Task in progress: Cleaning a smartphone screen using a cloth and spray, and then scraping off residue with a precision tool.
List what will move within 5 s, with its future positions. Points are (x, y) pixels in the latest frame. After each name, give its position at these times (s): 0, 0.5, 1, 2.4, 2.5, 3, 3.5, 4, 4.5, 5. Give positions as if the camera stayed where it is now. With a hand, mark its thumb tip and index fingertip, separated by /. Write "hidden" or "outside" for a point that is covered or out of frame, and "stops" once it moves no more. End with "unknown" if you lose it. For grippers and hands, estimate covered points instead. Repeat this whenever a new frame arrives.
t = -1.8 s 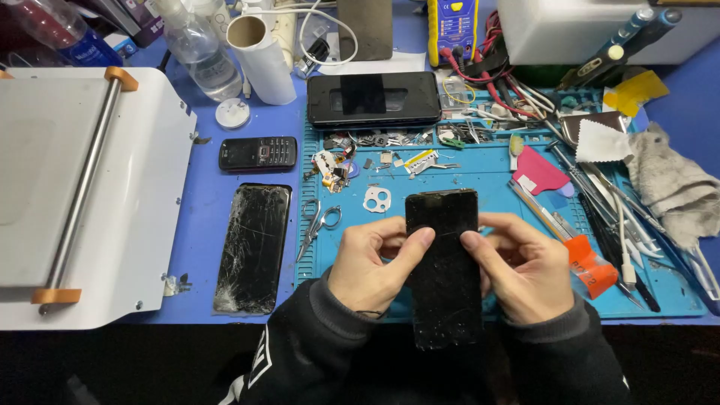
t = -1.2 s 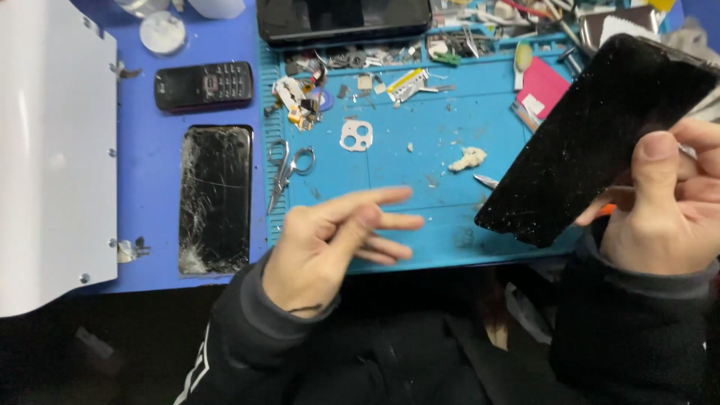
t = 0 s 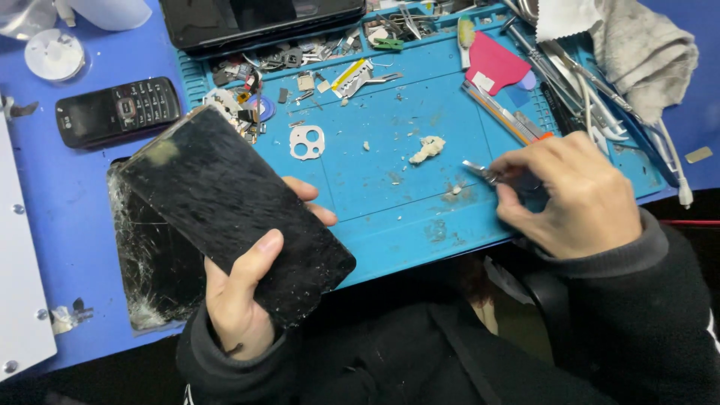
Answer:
black phone display panel: (238, 214) (232, 223) (230, 231) (232, 229) (231, 229) (218, 226) (199, 219) (203, 230) stops
small silver scissors: (495, 177) (520, 178) stops
small whitish lump of glue residue: (426, 150) (426, 150) (426, 150) (407, 150) (421, 146) (400, 187) (385, 231) (367, 160) (337, 149) (397, 144)
left hand: (271, 239)/(289, 190) (256, 237)/(231, 149) (253, 243)/(225, 155) (261, 240)/(239, 162) (259, 241)/(249, 169) (252, 242)/(222, 165) (233, 230)/(194, 168) (227, 238)/(200, 176) (233, 239)/(205, 177) (234, 238)/(206, 178)
right hand: (503, 189)/(504, 166) (634, 71)/(668, 29) (608, 64)/(597, 44) (414, 149)/(410, 134) (425, 152)/(421, 139) (408, 187)/(399, 174) (400, 234)/(386, 223) (377, 165)/(371, 152) (345, 145)/(342, 135) (403, 142)/(403, 132)

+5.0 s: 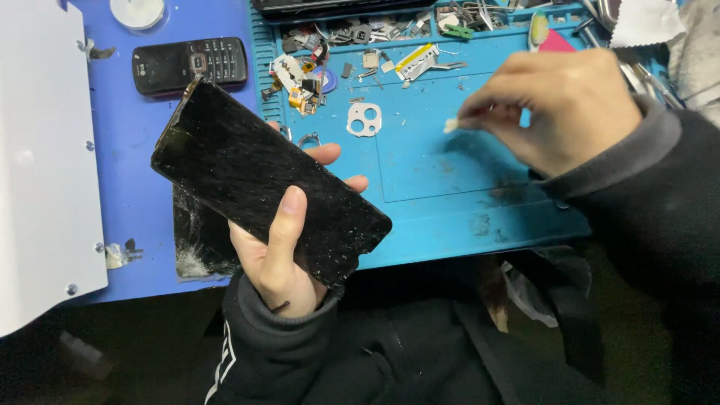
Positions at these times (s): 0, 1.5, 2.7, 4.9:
black phone display panel: (270, 182) (269, 184) (275, 183) (262, 198)
small whitish lump of glue residue: (453, 125) (472, 94) (468, 102) hidden
left hand: (296, 193)/(272, 131) (294, 195)/(277, 132) (297, 190)/(278, 123) (293, 215)/(246, 142)
right hand: (466, 122)/(468, 111) (497, 93)/(497, 72) (475, 110)/(483, 100) (704, 281)/(678, 275)

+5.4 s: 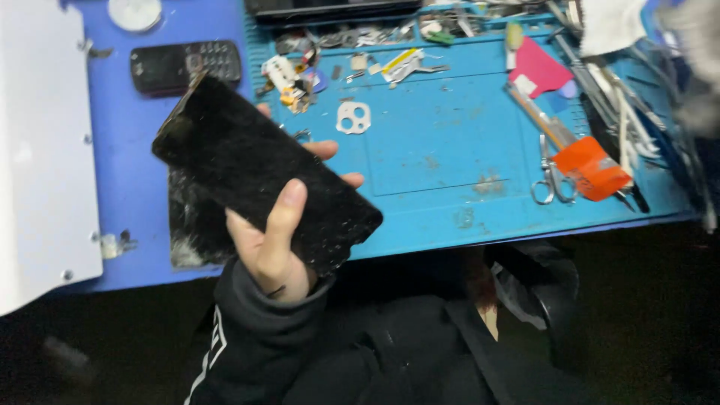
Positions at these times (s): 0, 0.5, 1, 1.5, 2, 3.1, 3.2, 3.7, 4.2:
black phone display panel: (266, 173) (154, 236) (187, 243) (245, 235) (297, 189) (336, 186) (335, 184) (342, 175) (407, 198)
grey cleaning cloth: (605, 115) (325, 244) (296, 169) (336, 159) (411, 122) (486, 153) (541, 321) (530, 263) (591, 227)
left hand: (291, 190)/(250, 116) (202, 267)/(143, 170) (223, 259)/(179, 190) (285, 254)/(258, 183) (330, 211)/(339, 161) (359, 193)/(377, 163) (359, 193)/(370, 157) (371, 190)/(374, 158) (424, 219)/(376, 125)

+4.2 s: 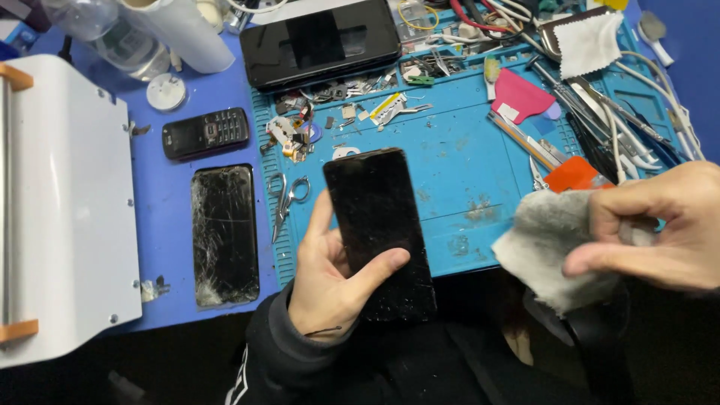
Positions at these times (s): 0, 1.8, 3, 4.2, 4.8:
black phone display panel: (380, 234) (423, 222) stops
grey cleaning cloth: (554, 247) hidden (332, 280) (225, 362) (196, 326)
clear spray bottle: (118, 36) (118, 36) (118, 36) hidden (350, 374)
left hand: (395, 252)/(349, 172) (428, 245)/(400, 175) (263, 304)/(276, 222) (191, 359)/(233, 328) (129, 332)/(204, 292)

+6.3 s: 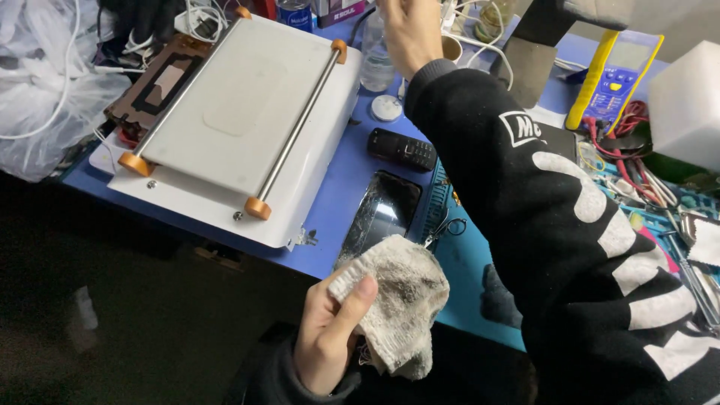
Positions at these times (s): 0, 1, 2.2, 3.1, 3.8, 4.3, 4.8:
grey cleaning cloth: (394, 301) (579, 311) (617, 403) (570, 334) (573, 332) (555, 316) (538, 298)
clear spray bottle: (379, 51) (462, 58) (462, 58) hidden hidden hidden hidden
left hand: (370, 281)/(398, 279) (576, 296)/(571, 258) outside/(581, 401) (569, 385)/(577, 362) (569, 383)/(572, 361) (571, 381)/(570, 363) (567, 381)/(566, 367)
right hand: outside/(392, 10) (586, 330)/(579, 306) (635, 402)/(638, 374) (596, 364)/(561, 327) (596, 360)/(551, 320) (588, 348)/(555, 314) (572, 332)/(542, 294)

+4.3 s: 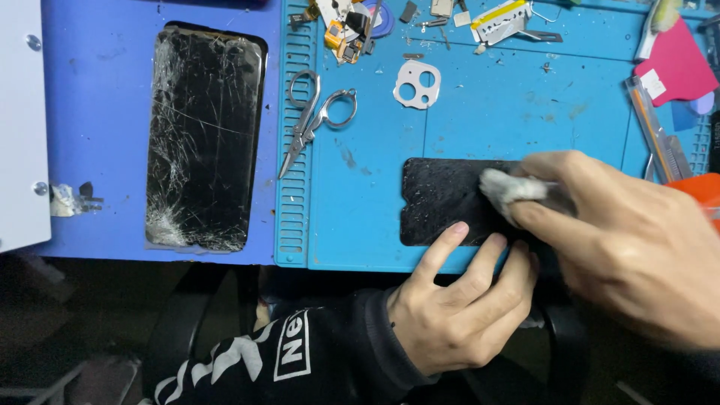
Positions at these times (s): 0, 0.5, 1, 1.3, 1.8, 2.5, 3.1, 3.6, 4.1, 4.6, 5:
grey cleaning cloth: (514, 191) (490, 171) (498, 178) (523, 194) (472, 170) (490, 188) (549, 194) (502, 185) (506, 192) (553, 218) outside
left hand: (517, 302)/(522, 269) (512, 299)/(515, 274) (509, 298)/(512, 278) (506, 306)/(515, 266) (481, 302)/(495, 266) (481, 300)/(499, 272) (468, 294)/(463, 243) (465, 272)/(478, 227) (463, 268)/(481, 228) (474, 302)/(495, 244) outside
right hand: (556, 233)/(514, 191) (535, 217)/(497, 166) (523, 247)/(508, 195) (551, 223)/(511, 187) (518, 226)/(493, 184) (523, 234)/(480, 192) (596, 233)/(545, 190) (533, 222)/(507, 183) (537, 218)/(488, 182) (567, 265)/(570, 222) outside

